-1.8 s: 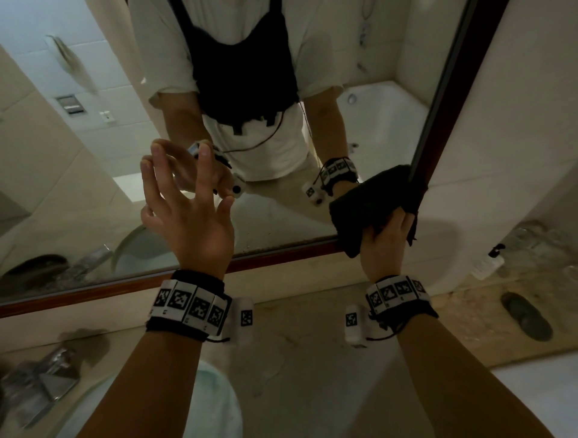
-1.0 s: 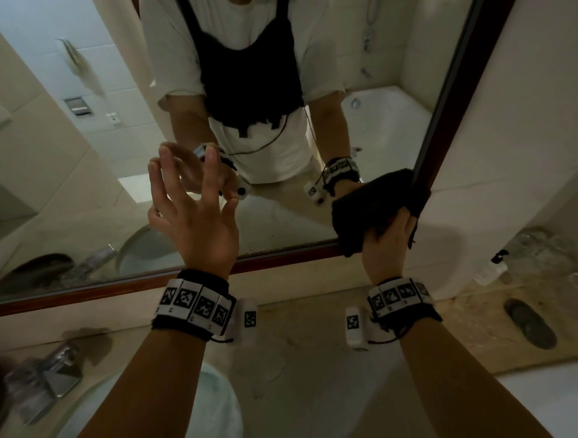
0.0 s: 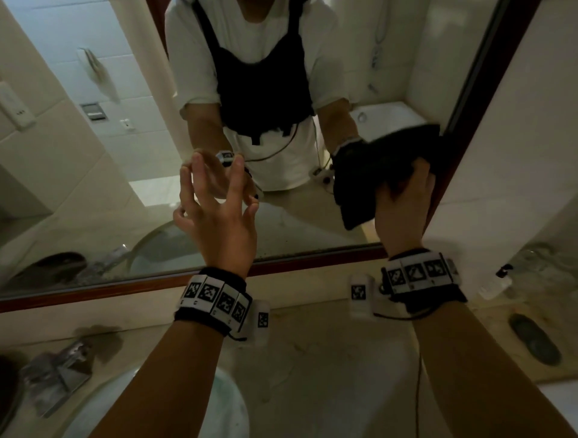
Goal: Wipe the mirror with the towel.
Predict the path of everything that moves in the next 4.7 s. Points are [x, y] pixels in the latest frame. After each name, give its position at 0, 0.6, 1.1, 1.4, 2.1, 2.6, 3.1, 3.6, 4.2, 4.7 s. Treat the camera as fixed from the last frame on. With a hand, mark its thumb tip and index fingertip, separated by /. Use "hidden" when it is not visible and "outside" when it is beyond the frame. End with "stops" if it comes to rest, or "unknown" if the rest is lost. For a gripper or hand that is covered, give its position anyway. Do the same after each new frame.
dark folded towel: [387, 176] [347, 228] [320, 228] [332, 212] [323, 230] [322, 232] [322, 230] [274, 242] [257, 245] [283, 242]
left hand: [256, 201]/[236, 162] [249, 210]/[235, 162] [246, 219]/[234, 167] [244, 222]/[231, 169] [319, 261]/[327, 244] [328, 235]/[321, 221] [339, 231]/[321, 223] [292, 242]/[270, 234] [276, 246]/[252, 238] [301, 245]/[282, 232]
right hand: [384, 182]/[407, 159] [345, 233]/[361, 217] [318, 230]/[325, 224] [327, 213]/[338, 199] [326, 237]/[327, 219] [387, 220]/[388, 178] [369, 225]/[381, 182] [367, 226]/[380, 182] stops

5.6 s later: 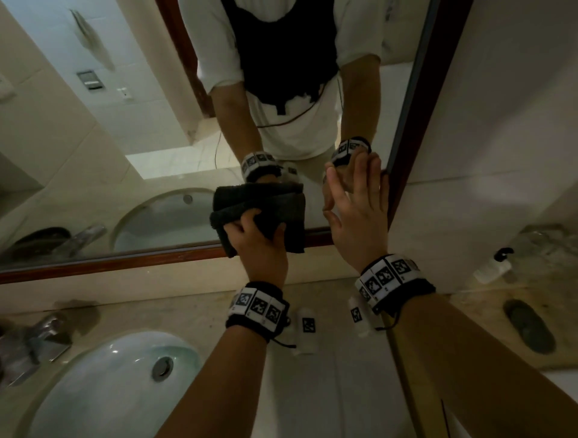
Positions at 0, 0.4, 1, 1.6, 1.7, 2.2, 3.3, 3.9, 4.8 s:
dark folded towel: [260, 222] [190, 230] [255, 222] [203, 222] [194, 223] [192, 226] [198, 230] [107, 241] [131, 237]
left hand: [283, 227]/[262, 214] [213, 232]/[183, 222] [274, 226]/[254, 212] [224, 237]/[205, 215] [213, 241]/[193, 216] [209, 236]/[188, 218] [214, 237]/[193, 221] [125, 246]/[97, 231] [150, 241]/[125, 229]
right hand: [329, 209]/[332, 163] [330, 209]/[332, 166] [334, 212]/[334, 166] [267, 218]/[267, 171] [249, 216]/[249, 169] [237, 212]/[249, 167] [240, 211]/[249, 170] [238, 211]/[249, 170] [242, 215]/[247, 174]

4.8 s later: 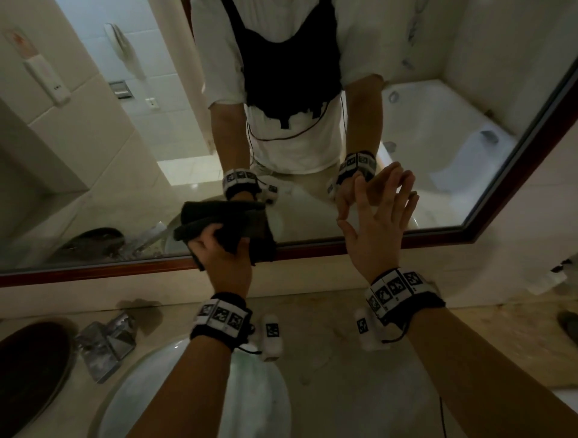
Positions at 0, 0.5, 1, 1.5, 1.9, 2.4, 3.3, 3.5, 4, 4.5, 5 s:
dark folded towel: [227, 235] [253, 233] [248, 233] [184, 240] [208, 237] [118, 247] [198, 237] [153, 228] [142, 205] [200, 232] [120, 244]
left hand: [244, 239]/[222, 226] [273, 233]/[253, 222] [265, 234]/[246, 222] [202, 242]/[182, 231] [221, 244]/[207, 227] [135, 247]/[115, 237] [216, 246]/[199, 229] [174, 229]/[148, 213] [163, 211]/[134, 191] [215, 242]/[200, 227] [136, 251]/[116, 239]
right hand: [340, 215]/[362, 174] [339, 216]/[361, 176] [342, 218]/[364, 176] [301, 239]/[309, 195] [246, 230]/[245, 189] [238, 230]/[246, 185] [255, 238]/[246, 194] [255, 237]/[249, 194] [263, 216]/[277, 173] [263, 216]/[278, 176] [213, 234]/[221, 191]

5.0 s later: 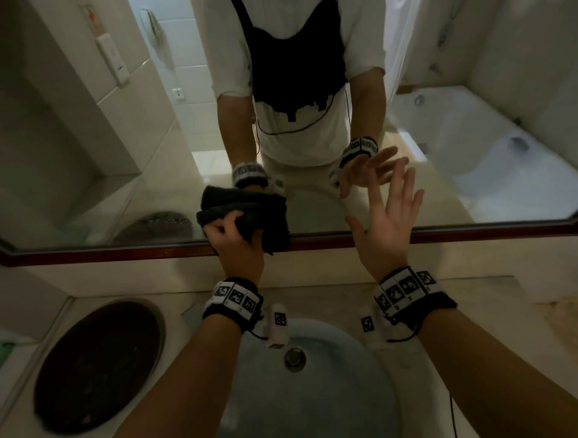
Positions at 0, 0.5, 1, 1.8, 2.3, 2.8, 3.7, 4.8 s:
dark folded towel: [246, 221] [201, 223] [261, 220] [261, 225] [215, 225] [128, 229] [111, 222] [184, 225]
left hand: [259, 229]/[242, 216] [216, 230]/[196, 215] [272, 228]/[255, 215] [269, 229]/[258, 216] [226, 233]/[211, 215] [143, 235]/[122, 220] [132, 226]/[107, 209] [199, 232]/[182, 216]
right hand: [351, 214]/[375, 171] [326, 216]/[341, 169] [329, 214]/[340, 172] [330, 212]/[339, 172] [281, 220]/[298, 175] [232, 221]/[252, 174] [258, 209]/[270, 172] [259, 212]/[272, 167]

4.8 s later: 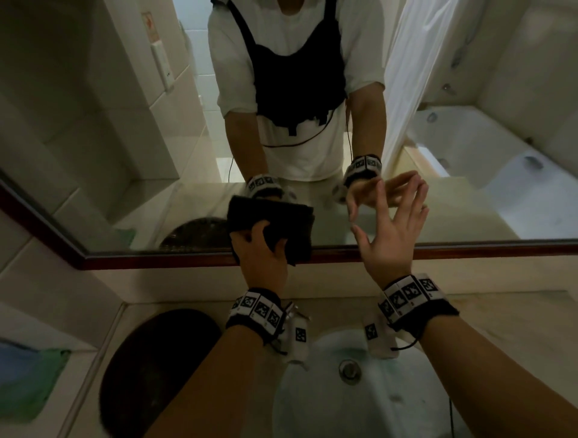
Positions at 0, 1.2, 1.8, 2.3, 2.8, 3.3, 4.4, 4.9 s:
dark folded towel: [270, 232] [243, 233] [209, 235] [147, 238] [182, 237] [118, 239] [98, 237] [82, 192]
left hand: [285, 240]/[269, 224] [253, 239]/[238, 223] [225, 243]/[205, 225] [163, 245]/[141, 228] [197, 246]/[177, 227] [135, 247]/[112, 229] [115, 248]/[94, 233] [103, 205]/[73, 181]
right hand: [354, 222]/[386, 179] [315, 243]/[327, 194] [305, 239]/[324, 196] [252, 234]/[294, 199] stops

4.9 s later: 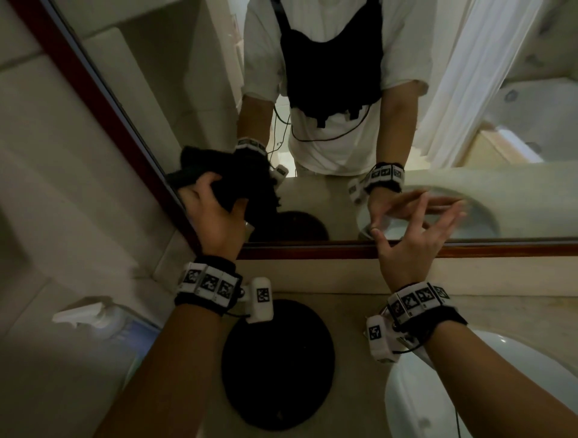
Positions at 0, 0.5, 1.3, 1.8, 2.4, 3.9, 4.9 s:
dark folded towel: [225, 188] [279, 228] [217, 213] [206, 173] [210, 177] [277, 108] [188, 139]
left hand: [241, 199]/[218, 177] [290, 240]/[274, 221] [237, 221]/[213, 204] [223, 186]/[192, 164] [235, 195]/[214, 158] [305, 130]/[292, 69] [218, 161]/[194, 113]
right hand: [372, 227]/[427, 193] [372, 227]/[427, 195] [386, 224]/[433, 189] [385, 155]/[421, 84] [382, 157]/[418, 91] [429, 72]/outside [377, 92]/outside

